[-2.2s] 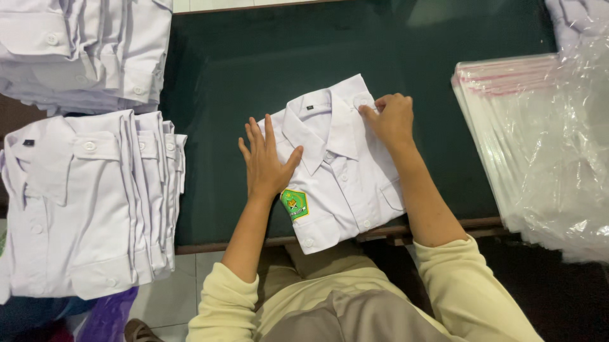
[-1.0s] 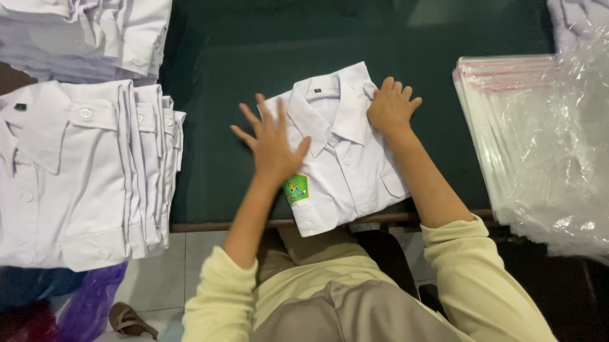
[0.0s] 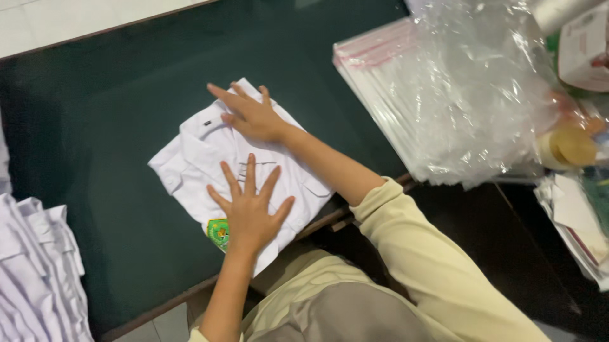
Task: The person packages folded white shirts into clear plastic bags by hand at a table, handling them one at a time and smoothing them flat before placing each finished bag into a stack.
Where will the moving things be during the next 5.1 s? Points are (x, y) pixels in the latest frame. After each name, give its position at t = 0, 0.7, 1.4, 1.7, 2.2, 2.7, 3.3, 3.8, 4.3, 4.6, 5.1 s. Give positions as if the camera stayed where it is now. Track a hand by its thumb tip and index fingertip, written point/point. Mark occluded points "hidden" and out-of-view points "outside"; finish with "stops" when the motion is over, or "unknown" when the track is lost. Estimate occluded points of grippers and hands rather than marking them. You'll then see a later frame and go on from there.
folded white shirt with green badge: (244, 171) (248, 178) (248, 178) (248, 178) (248, 178) (248, 178) (248, 178) (249, 177) (269, 181) (273, 185) (277, 178)
clear plastic bag: hidden (474, 72) (486, 41) (317, 99) (231, 220) (228, 187) (205, 197) (156, 218) (10, 177) (105, 161) (119, 169)
left hand: (292, 204)/(280, 175) (153, 241)/(161, 233) (155, 242)/(166, 234) (146, 250)/(149, 237) (130, 302)/(161, 228) (193, 241)/(194, 240) (139, 257)/(138, 236) (78, 270)/(79, 263) (144, 198)/(144, 199) (204, 181)/(201, 184) (187, 184)/(170, 182)
right hand: (228, 114)/(215, 93) (471, 111)/(480, 111) (521, 85)/(506, 43) (318, 167)/(319, 163) (281, 237)/(284, 229) (287, 194)/(278, 187) (265, 247)/(254, 222) (283, 241)/(265, 248) (318, 228)/(299, 240) (317, 243)/(299, 250) (290, 141)/(305, 110)

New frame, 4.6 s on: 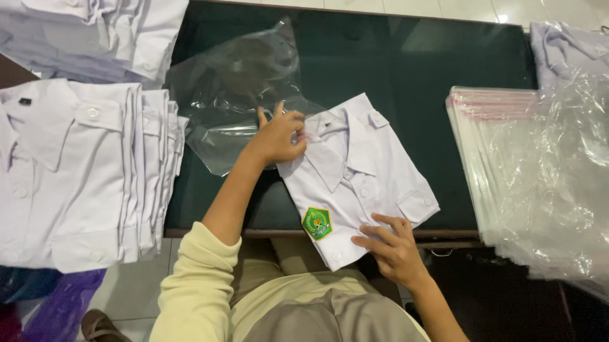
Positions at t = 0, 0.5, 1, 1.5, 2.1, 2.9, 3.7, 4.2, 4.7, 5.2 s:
folded white shirt with green badge: (356, 181) (356, 178) (363, 188) (361, 189) (361, 189) (363, 188) (373, 189) (373, 194) (421, 213) (421, 214)
clear plastic bag: (243, 100) (250, 110) (253, 113) (250, 119) (250, 119) (250, 119) (250, 119) (250, 119) (254, 125) (263, 138)
left hand: (304, 150)/(299, 151) (298, 144)/(278, 138) (284, 161)/(268, 139) (325, 171)/(298, 172) (310, 176)/(298, 174) (333, 170)/(303, 178) (362, 192)/(339, 177) (370, 209)/(367, 193) (279, 200)/(283, 185) (287, 211)/(291, 191)
right hand: (373, 248)/(355, 245) (391, 149)/(415, 130) (385, 164)/(407, 165) (375, 160)/(418, 151) (414, 141)/(412, 138) (409, 154)/(419, 159) (369, 214)/(393, 167) (367, 205)/(385, 168) (420, 203)/(418, 205) (430, 194)/(409, 214)

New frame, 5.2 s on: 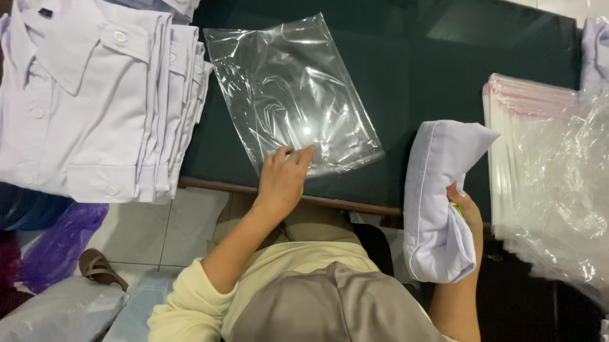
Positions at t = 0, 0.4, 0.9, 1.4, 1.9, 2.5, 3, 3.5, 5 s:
folded white shirt with green badge: (438, 199) (438, 228) (394, 218) (404, 209) (414, 196) (415, 186) (440, 188) (469, 189) (429, 151)
clear plastic bag: (290, 97) (308, 95) (317, 109) (338, 117) (365, 110) (421, 132) (478, 142) (496, 151) (425, 153)
left hand: (305, 177)/(312, 157) (339, 163)/(343, 141) (354, 168)/(363, 145) (386, 190)/(400, 157) (431, 208)/(451, 184) (444, 254)/(475, 245) (448, 238)/(444, 170) (446, 261)/(460, 216) (395, 205)/(378, 168)
right hand: (453, 179)/(425, 197) (430, 212)/(411, 201) (389, 222)/(391, 220) (399, 211)/(403, 211) (416, 207)/(414, 205) (409, 189)/(410, 194) (454, 186)/(442, 178) (474, 178)/(468, 173) (420, 121)/(464, 113)

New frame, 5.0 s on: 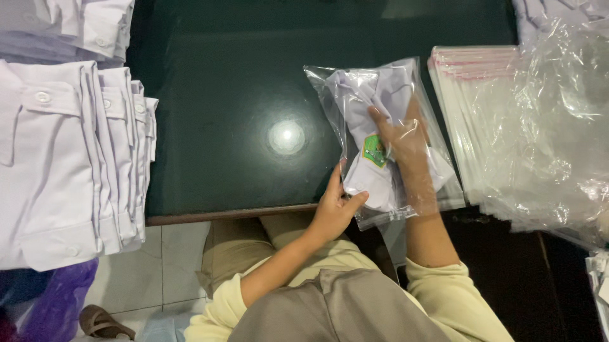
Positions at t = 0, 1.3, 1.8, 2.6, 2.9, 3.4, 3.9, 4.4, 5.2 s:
folded white shirt with green badge: (385, 138) (379, 132) (387, 143) (382, 134) (381, 132) (377, 130) (368, 131) (360, 141) (311, 127)
clear plastic bag: (383, 141) (380, 135) (387, 145) (382, 139) (381, 136) (377, 135) (369, 136) (360, 144) (313, 131)
left hand: (365, 198)/(343, 164) (358, 198)/(343, 179) (356, 199)/(335, 177) (346, 188)/(334, 174) (355, 198)/(340, 182) (354, 192)/(345, 195) (354, 192)/(337, 190) (373, 202)/(361, 187) (360, 198)/(350, 158)
right hand: (370, 112)/(410, 94) (323, 141)/(318, 115) (336, 158)/(333, 132) (359, 200)/(352, 170) (353, 180)/(348, 153) (353, 168)/(352, 145) (345, 195)/(347, 158) (362, 191)/(366, 158) (394, 171)/(388, 168)

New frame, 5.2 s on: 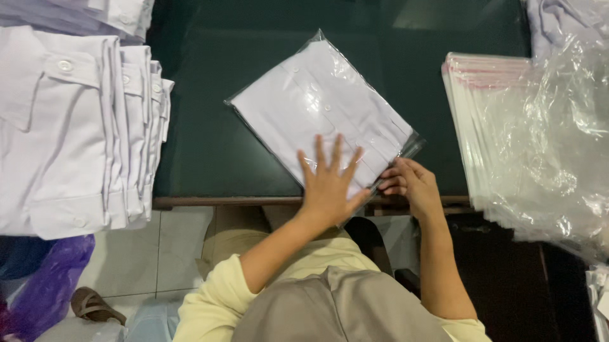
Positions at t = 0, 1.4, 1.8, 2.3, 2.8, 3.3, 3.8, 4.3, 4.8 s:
folded white shirt with green badge: (322, 119) (322, 99) (320, 97) (321, 96) (322, 106) (317, 114) (326, 114) stops
clear plastic bag: (324, 123) (322, 103) (321, 101) (321, 101) (323, 109) (319, 117) (326, 114) stops
left hand: (366, 192)/(359, 152) (353, 166)/(376, 153) (345, 178)/(367, 167) (337, 171)/(362, 169) (341, 186)/(358, 180) (349, 186)/(341, 195) (361, 178)/(356, 178) (370, 169)/(361, 168) (361, 173)/(356, 173)
right hand: (401, 169)/(394, 166) (386, 161)/(380, 141) (385, 168)/(378, 148) (383, 184)/(382, 174) (387, 182)/(383, 186) (386, 190)/(383, 189) (383, 170)/(384, 172) (390, 165)/(393, 165) (349, 199)/(365, 154)

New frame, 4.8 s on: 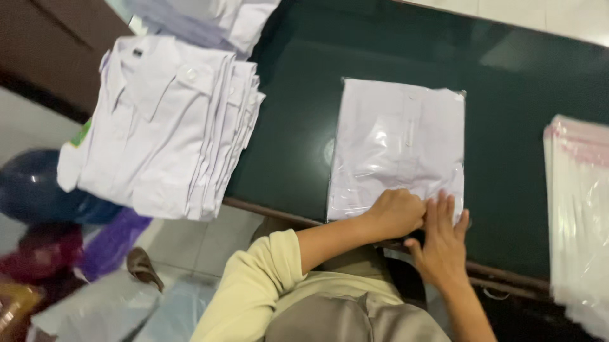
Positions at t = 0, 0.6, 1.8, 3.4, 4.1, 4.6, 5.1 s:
folded white shirt with green badge: (398, 152) (402, 149) (410, 148) (411, 148) (372, 197) (500, 100) hidden
clear plastic bag: (398, 152) (402, 149) (410, 148) (411, 148) (372, 197) (500, 100) hidden
left hand: (425, 222)/(418, 220) (358, 239)/(359, 226) (361, 200)/(363, 186) (374, 235)/(397, 214) (339, 281)/(354, 260) (308, 132)/(321, 116) (351, 199)/(346, 161)
right hand: (408, 248)/(435, 205) (432, 222)/(445, 194) (435, 219)/(447, 192) (423, 242)/(420, 204) (432, 269)/(402, 253) outside unknown

